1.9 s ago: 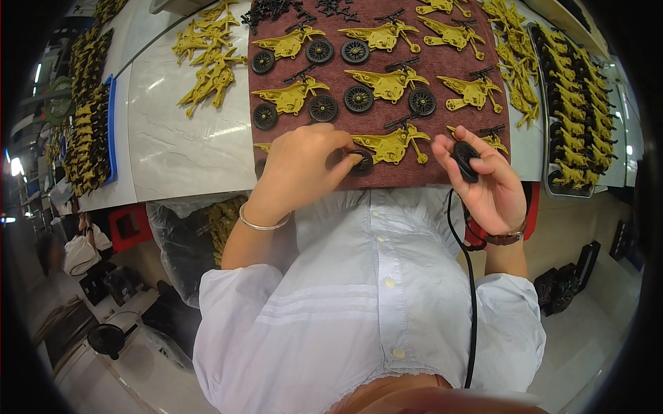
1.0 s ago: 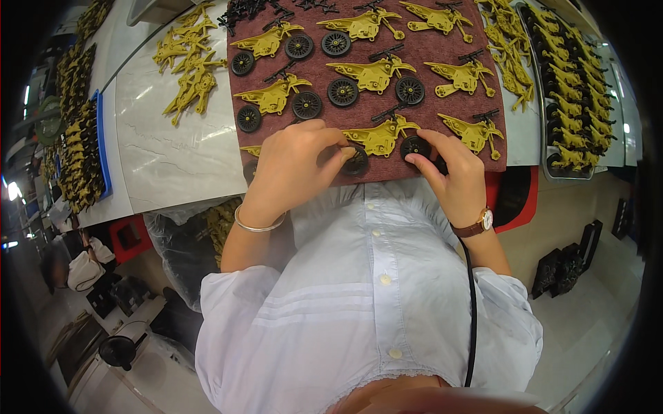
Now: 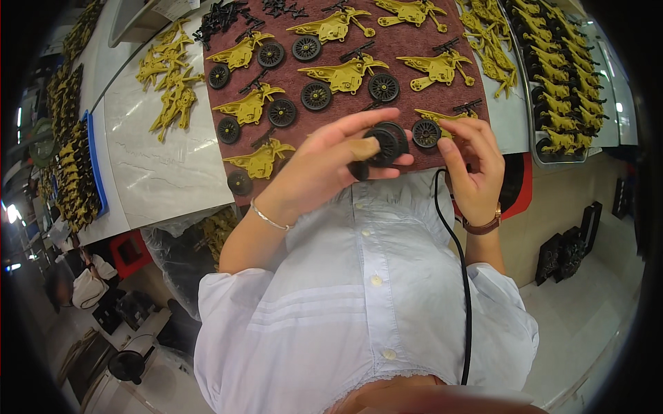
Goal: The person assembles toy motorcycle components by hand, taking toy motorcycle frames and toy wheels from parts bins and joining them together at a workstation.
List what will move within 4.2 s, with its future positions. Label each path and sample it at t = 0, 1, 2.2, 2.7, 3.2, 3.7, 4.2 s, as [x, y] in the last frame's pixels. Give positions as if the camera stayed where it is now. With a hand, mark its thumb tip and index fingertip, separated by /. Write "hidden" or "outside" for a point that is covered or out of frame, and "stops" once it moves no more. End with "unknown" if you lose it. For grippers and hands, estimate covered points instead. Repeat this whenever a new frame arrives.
black toy wheel: [426, 132] [435, 134] [432, 151] [428, 140] stops
black toy wheel: [383, 145] hidden hidden hidden [437, 134] [474, 82] [469, 80]
black toy wheel: [392, 138] hidden hidden hidden [411, 146] [416, 88] [417, 89]
left hand: [378, 141]/[394, 114] [432, 138]/[430, 127] [421, 155]/[416, 141] [417, 138]/[410, 133] [431, 123]/[441, 111] [412, 92]/[434, 57] [423, 97]/[422, 75]
right hand: [440, 142]/[447, 122] [488, 145]/[486, 140] [451, 154]/[462, 140] [448, 152]/[449, 141] [451, 141]/[456, 123] [473, 82]/[470, 67] [470, 82]/[472, 67]

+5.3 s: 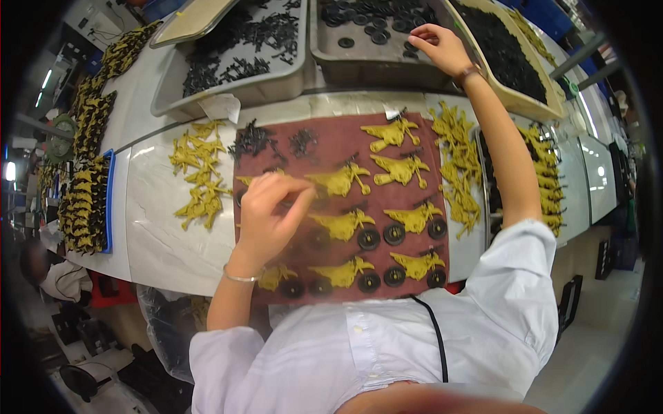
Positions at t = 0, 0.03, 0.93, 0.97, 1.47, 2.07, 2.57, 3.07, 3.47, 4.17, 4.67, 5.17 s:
black toy wheel: hidden hidden hidden hidden hidden hidden hidden [409, 134] [408, 184] [375, 175] stops
black toy wheel: hidden hidden hidden hidden hidden hidden hidden [414, 137] [419, 187] [425, 171] [421, 178] [418, 179]
black toy wheel: hidden hidden hidden hidden hidden hidden hidden [419, 142] [433, 206] hidden hidden [419, 156]
black toy wheel: hidden hidden hidden hidden hidden hidden hidden [423, 149] [439, 214] hidden hidden hidden
left hand: [310, 196]/[307, 192] [304, 196]/[300, 192] [271, 209]/[269, 201] [272, 209]/[269, 202] [280, 222]/[279, 214] [279, 225]/[279, 217] [277, 221]/[277, 213] [378, 163]/[375, 138] [395, 182]/[399, 165] [369, 169]/[362, 162] [368, 169]/[364, 162] [351, 171]/[351, 147]
right hand: [409, 41]/[412, 37] [404, 36]/[409, 30] [406, 64]/[393, 46] [408, 65]/[394, 48] [411, 60]/[401, 49] [391, 62]/[383, 56] [388, 30]/[396, 41] [411, 102]/[399, 117] [423, 179]/[410, 167] [431, 175]/[423, 158] [426, 175]/[419, 164] [421, 155]/[417, 142]

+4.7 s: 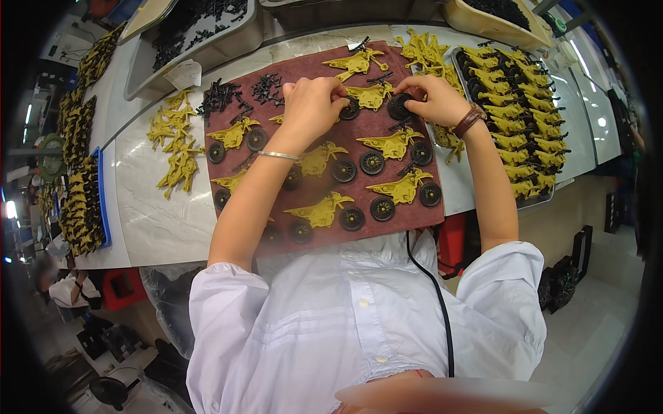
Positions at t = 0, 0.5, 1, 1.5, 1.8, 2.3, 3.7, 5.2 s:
black toy wheel: hidden [391, 79] [337, 78] stops
black toy wheel: hidden hidden hidden [381, 45] [384, 63] stops
left hand: [343, 105]/[338, 98] [324, 107]/[321, 84] [316, 125]/[312, 91] [311, 126]/[308, 92] [309, 126]/[305, 92] [310, 129]/[301, 105] [310, 126]/[307, 99] [230, 126]/[226, 104]
right hand: [408, 106]/[398, 95] [397, 81]/[391, 70] [343, 78]/[339, 69] [377, 40]/[370, 31] [390, 59]/[379, 45] [364, 15]/[368, 12] [333, 111]/[337, 101] [279, 101]/[266, 81]

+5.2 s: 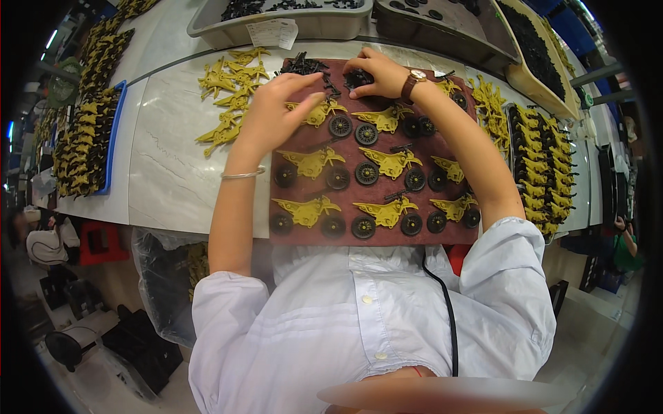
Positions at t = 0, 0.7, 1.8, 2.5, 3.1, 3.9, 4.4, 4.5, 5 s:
bunch of small black plastic pins: [357, 79] [376, 58] [351, 119] [347, 97] hidden hidden hidden hidden [338, 114]
left hand: [322, 103]/[321, 79] [285, 102]/[288, 91] [298, 95]/[310, 85] [304, 106]/[308, 93] [303, 125]/[304, 118] [302, 121]/[302, 116] [302, 122]/[301, 118] [301, 122]/[301, 117] [313, 120]/[314, 112]
right hand: [353, 96]/[345, 72] [373, 44]/[363, 54] [349, 92]/[347, 111] [323, 105]/[322, 98] [327, 125]/[325, 119] [327, 124]/[323, 120] [324, 126]/[323, 122] [326, 125]/[326, 123] [330, 128]/[329, 96]

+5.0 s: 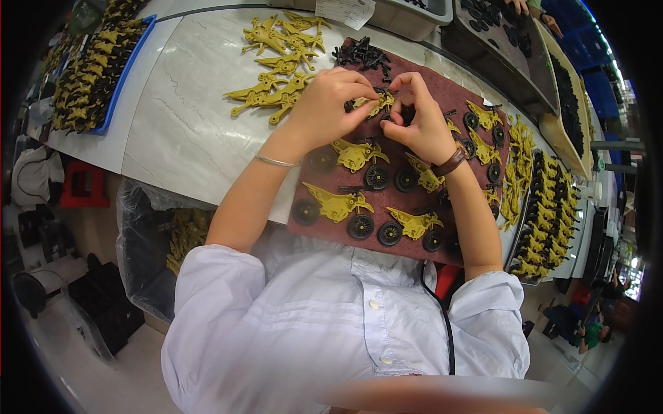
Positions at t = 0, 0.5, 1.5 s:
left hand: [369, 110]/[372, 102] [391, 126]/[393, 115] [335, 147]/[335, 134]
right hand: [383, 124]/[392, 91] [379, 134]/[388, 93] [359, 175]/[360, 171]

